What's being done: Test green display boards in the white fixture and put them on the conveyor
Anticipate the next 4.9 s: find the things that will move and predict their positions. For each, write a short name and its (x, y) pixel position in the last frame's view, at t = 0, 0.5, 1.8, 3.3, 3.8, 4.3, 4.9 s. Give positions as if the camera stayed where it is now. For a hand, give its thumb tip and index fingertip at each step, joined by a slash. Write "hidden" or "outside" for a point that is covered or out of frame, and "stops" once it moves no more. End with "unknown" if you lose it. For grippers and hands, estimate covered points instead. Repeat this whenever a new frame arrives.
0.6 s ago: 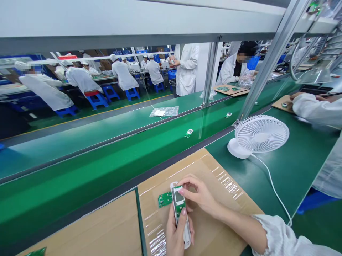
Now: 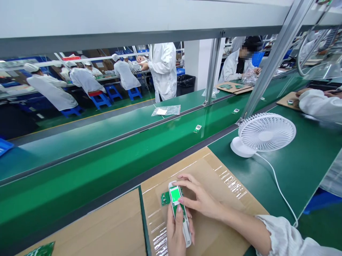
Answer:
white plastic test fixture: (181, 215) (179, 215) (180, 215) (180, 215) (179, 216) (179, 216) (174, 213)
green display board: (177, 201) (173, 203) (175, 201) (175, 202) (175, 203) (173, 208) (189, 133)
right hand: (180, 201)/(173, 186) (179, 206)/(171, 187) (179, 204)/(174, 187) (179, 206)/(173, 188) (179, 205)/(173, 187) (179, 206)/(173, 188) (177, 150)/(175, 141)

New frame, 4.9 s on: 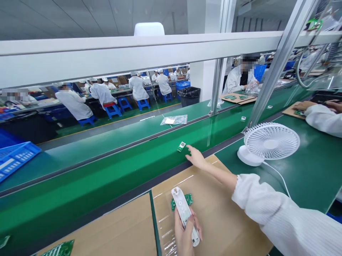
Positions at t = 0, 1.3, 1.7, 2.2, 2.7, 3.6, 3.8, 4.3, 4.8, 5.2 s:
white plastic test fixture: (185, 215) (193, 217) (192, 217) (190, 217) stops
left hand: (193, 211)/(188, 209) (200, 209)/(195, 204) (193, 207)/(196, 211) (192, 207)/(193, 208) (191, 208)/(192, 209) (190, 210)/(190, 212) stops
right hand: (186, 156)/(184, 148) (189, 200)/(189, 190) (189, 210)/(182, 191) stops

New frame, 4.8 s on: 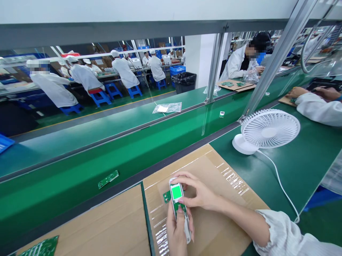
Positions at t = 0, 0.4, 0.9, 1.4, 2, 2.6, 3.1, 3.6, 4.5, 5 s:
green display board: (178, 198) (178, 198) (178, 199) (174, 207) (187, 134) stops
green display board: (108, 178) (108, 178) (108, 178) (108, 178) (108, 178) (168, 174) (181, 199) (177, 196) stops
left hand: (182, 203)/(182, 202) (182, 203)/(182, 203) (182, 202)/(182, 203) (182, 202)/(180, 200) (183, 202)/(181, 201) (186, 200)/(178, 195) (187, 201)/(182, 194) (181, 199)/(180, 197) (181, 200)/(180, 201) (180, 203)/(179, 204)
right hand: (180, 203)/(171, 185) (180, 203)/(171, 185) (180, 203)/(171, 184) (178, 202)/(169, 186) (162, 154)/(157, 144) (168, 159)/(168, 163) (177, 190)/(174, 183) (177, 201)/(170, 181) stops

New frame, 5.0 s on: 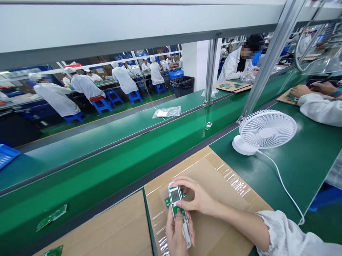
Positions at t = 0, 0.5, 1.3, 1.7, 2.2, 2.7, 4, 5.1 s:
green display board: (176, 202) (176, 202) (176, 203) (176, 203) (176, 203) (174, 207) (228, 116) (228, 116)
green display board: (51, 218) (51, 218) (51, 218) (51, 218) (51, 218) (51, 218) (157, 168) (182, 205)
left hand: (181, 207)/(181, 208) (180, 207)/(183, 209) (180, 207)/(180, 207) (180, 206)/(180, 205) (181, 206)/(180, 206) (181, 206)/(181, 204) (182, 206)/(178, 205) (186, 205)/(187, 202)
right hand: (179, 206)/(171, 188) (178, 207)/(171, 189) (178, 207)/(172, 189) (178, 207)/(171, 189) (178, 207)/(171, 189) (177, 208)/(170, 190) (162, 155)/(162, 163) (180, 201)/(175, 188)

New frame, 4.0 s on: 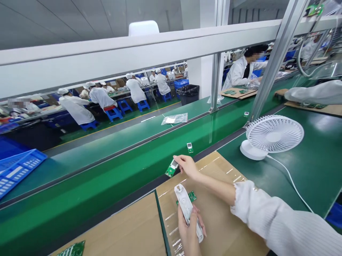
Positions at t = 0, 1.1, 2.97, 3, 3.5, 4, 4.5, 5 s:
white plastic test fixture: (188, 212) (197, 213) hidden hidden hidden hidden (196, 213) (195, 214)
green display board: (172, 168) (199, 197) hidden hidden hidden (205, 184) (200, 188) (201, 188)
left hand: (195, 205)/(191, 205) (199, 204)/(199, 203) unknown
right hand: (174, 157)/(174, 165) (193, 200)/(187, 188) unknown

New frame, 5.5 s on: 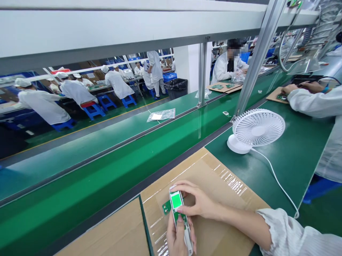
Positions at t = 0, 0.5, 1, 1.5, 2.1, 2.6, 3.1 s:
white plastic test fixture: (181, 221) (181, 221) (175, 218) (168, 220) (179, 216) (183, 218) (179, 220)
green display board: (178, 208) (177, 211) (160, 170) (185, 138) stops
green display board: (168, 207) (168, 207) (168, 207) (172, 208) (180, 185) (180, 204) (175, 207)
left hand: (181, 212)/(182, 215) (181, 212)/(182, 214) (181, 212)/(180, 211) (174, 214)/(171, 213) (189, 209)/(182, 204) (188, 209)/(186, 204) (182, 210)/(183, 209)
right hand: (179, 213)/(171, 193) (178, 212)/(170, 193) (163, 163)/(160, 158) (179, 211)/(165, 203) (185, 180)/(184, 179) (180, 197)/(177, 191) (177, 212)/(169, 191)

